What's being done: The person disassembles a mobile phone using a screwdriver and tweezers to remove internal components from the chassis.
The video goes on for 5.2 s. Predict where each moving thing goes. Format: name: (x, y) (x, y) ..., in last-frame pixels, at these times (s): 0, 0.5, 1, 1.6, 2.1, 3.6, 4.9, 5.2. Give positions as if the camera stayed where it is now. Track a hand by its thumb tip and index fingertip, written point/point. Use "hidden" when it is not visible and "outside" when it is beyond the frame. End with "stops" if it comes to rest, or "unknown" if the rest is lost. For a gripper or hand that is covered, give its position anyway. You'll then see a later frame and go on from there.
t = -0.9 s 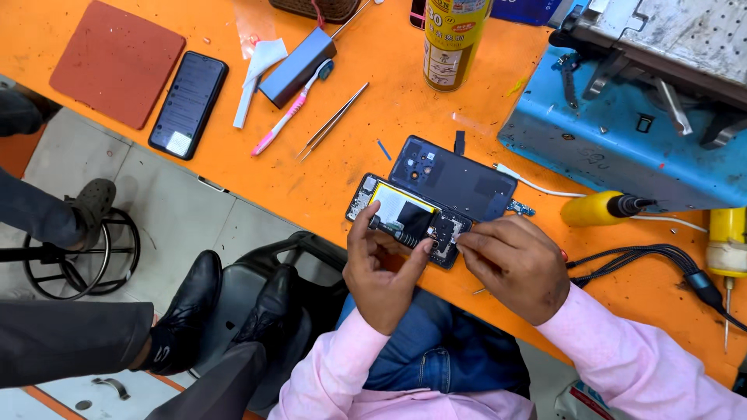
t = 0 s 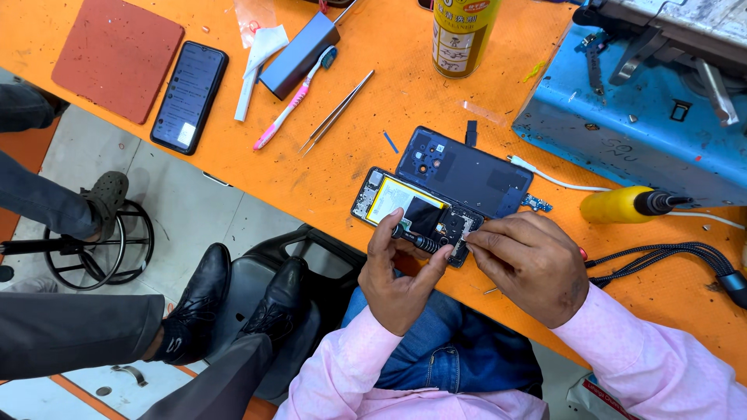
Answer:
small black screwdriver: (419, 240) (418, 241) (423, 246) (428, 247) (451, 256) hidden (442, 257) (446, 256)
left hand: (447, 251)/(398, 212) (447, 250)/(395, 214) (450, 252)/(397, 221) (451, 257)/(405, 224) (465, 261)/(442, 243) (483, 261)/(488, 249) (474, 269)/(490, 251) (476, 269)/(497, 249)
right hand: (474, 251)/(473, 237) (475, 248)/(473, 236) (467, 263)/(470, 251) (470, 262)/(470, 247) (473, 270)/(475, 236) (487, 258)/(481, 237) stops

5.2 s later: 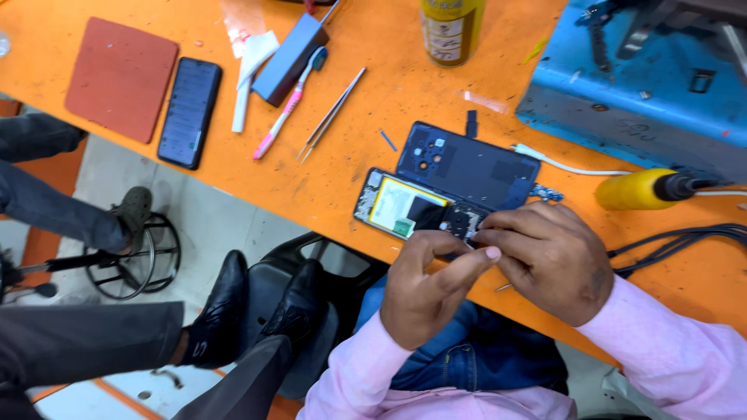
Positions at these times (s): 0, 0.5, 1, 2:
small black screwdriver: (451, 255) (489, 277) (465, 199) (466, 186)
left hand: (483, 268)/(502, 247) (482, 296)/(522, 298) (479, 216)/(450, 167) (480, 203)/(446, 153)
right hand: (493, 254)/(485, 239) (502, 256)/(488, 238) (518, 230)/(508, 212) (510, 229)/(514, 202)

